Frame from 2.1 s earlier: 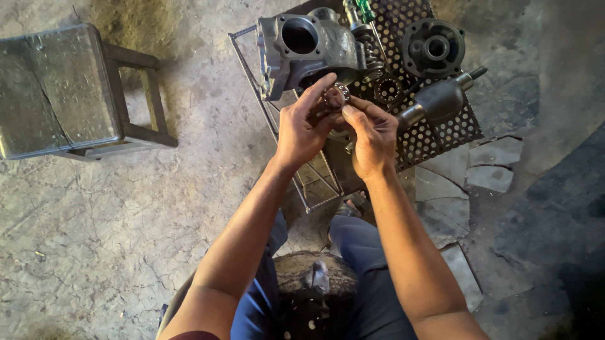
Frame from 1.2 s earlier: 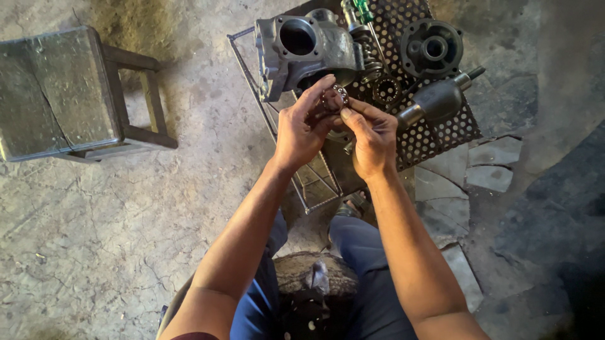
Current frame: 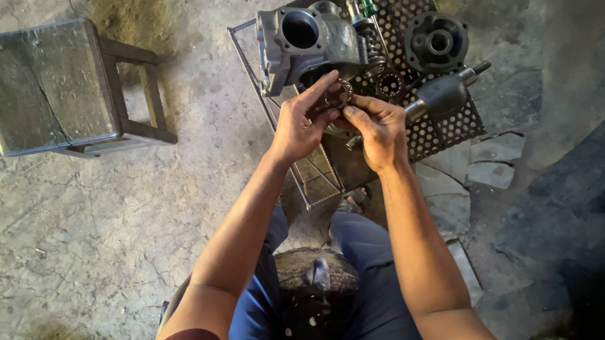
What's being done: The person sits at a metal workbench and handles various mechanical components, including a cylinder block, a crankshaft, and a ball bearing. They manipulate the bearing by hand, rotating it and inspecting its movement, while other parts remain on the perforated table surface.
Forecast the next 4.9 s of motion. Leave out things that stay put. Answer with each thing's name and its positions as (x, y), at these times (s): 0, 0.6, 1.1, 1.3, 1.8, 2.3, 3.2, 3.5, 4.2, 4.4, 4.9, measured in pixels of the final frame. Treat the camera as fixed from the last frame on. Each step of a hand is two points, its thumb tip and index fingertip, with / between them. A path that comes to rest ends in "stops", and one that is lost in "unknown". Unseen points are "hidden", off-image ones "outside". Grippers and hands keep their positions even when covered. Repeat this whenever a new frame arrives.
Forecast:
right hand: (350, 108)/(343, 97) (350, 108)/(343, 99) (350, 110)/(344, 98) (358, 112)/(344, 101) (360, 105)/(347, 101) (346, 123)/(341, 116) (356, 101)/(354, 96) (364, 97)/(363, 79) (355, 103)/(358, 89) stops

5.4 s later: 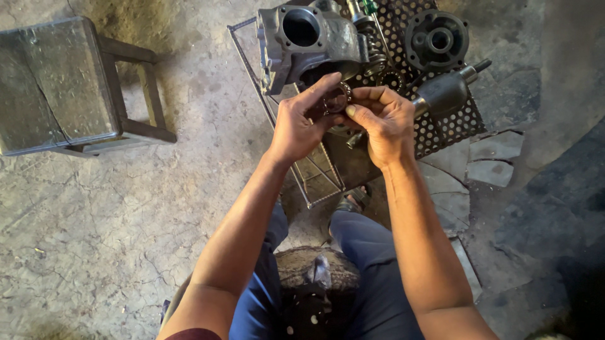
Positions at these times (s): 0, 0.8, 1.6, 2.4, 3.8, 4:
ball bearing cage ring: (337, 97) (330, 89) (325, 91) (335, 98) (323, 95) (326, 96)
left hand: (339, 120)/(336, 72) (337, 112)/(329, 68) (325, 114)/(323, 72) (336, 120)/(335, 76) (326, 117)/(323, 72) (328, 119)/(325, 74)
right hand: (353, 106)/(354, 95) (346, 120)/(342, 113) (337, 142)/(345, 93) (410, 102)/(485, 100) (369, 142)/(383, 127) (342, 134)/(362, 93)

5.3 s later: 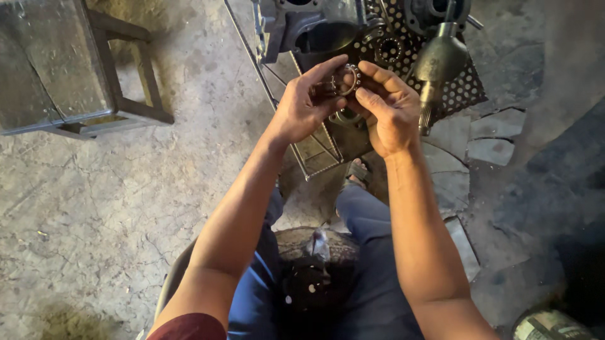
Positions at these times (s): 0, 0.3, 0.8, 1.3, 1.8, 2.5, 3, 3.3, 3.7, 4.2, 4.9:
left hand: (344, 105)/(344, 56) (343, 103)/(344, 54) (345, 103)/(343, 57) (343, 102)/(344, 58) (340, 100)/(342, 57) (336, 95)/(333, 55) (339, 97)/(336, 55) (344, 103)/(346, 59) (347, 107)/(350, 60) (342, 104)/(349, 58) (338, 101)/(348, 62)
right hand: (363, 88)/(364, 64) (361, 90)/(365, 64) (360, 92)/(360, 74) (358, 93)/(359, 75) (357, 92)/(357, 73) (359, 112)/(355, 104) (352, 121)/(349, 109) (370, 94)/(367, 83) (360, 92)/(363, 76) (356, 94)/(358, 79) (356, 96)/(357, 81)

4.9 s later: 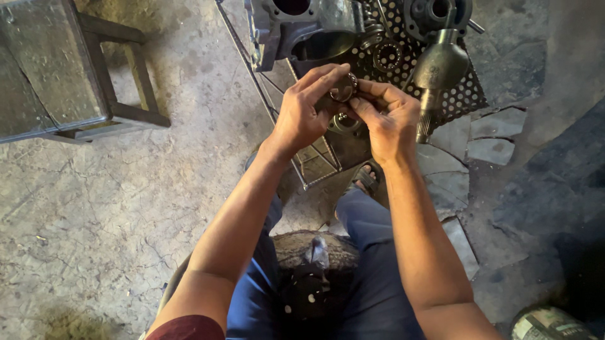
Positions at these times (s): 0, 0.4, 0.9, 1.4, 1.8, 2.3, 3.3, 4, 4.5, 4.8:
right hand: (354, 99)/(355, 83) (359, 100)/(353, 89) (356, 120)/(351, 108) (359, 113)/(356, 101) (362, 95)/(361, 79) (358, 96)/(359, 80) (358, 97)/(359, 83) (357, 98)/(359, 84) (357, 100)/(359, 85) (360, 103)/(352, 86)

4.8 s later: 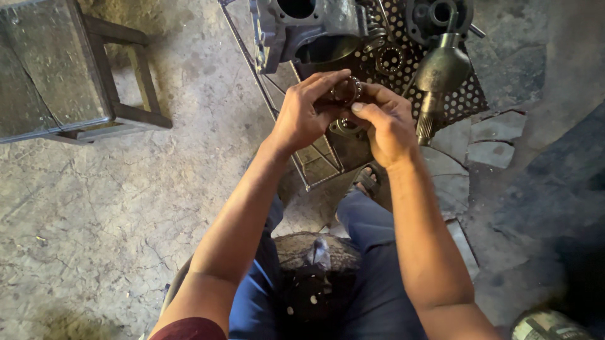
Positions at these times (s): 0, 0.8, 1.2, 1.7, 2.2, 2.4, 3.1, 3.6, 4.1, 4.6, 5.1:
left hand: (344, 111)/(347, 69) (344, 104)/(341, 62) (345, 106)/(353, 63) (345, 107)/(345, 63) (340, 106)/(345, 64) (343, 108)/(343, 63) (344, 105)/(345, 62) (341, 107)/(346, 66) (343, 100)/(339, 59) (345, 104)/(343, 63) (347, 108)/(353, 63)
right hand: (360, 104)/(351, 88) (354, 120)/(354, 107) (368, 95)/(366, 81) (358, 99)/(361, 87) (358, 101)/(361, 86) (357, 100)/(360, 87) (358, 100)/(360, 88) (358, 104)/(351, 89) (361, 117)/(358, 110) (358, 121)/(357, 113) (361, 98)/(361, 83)

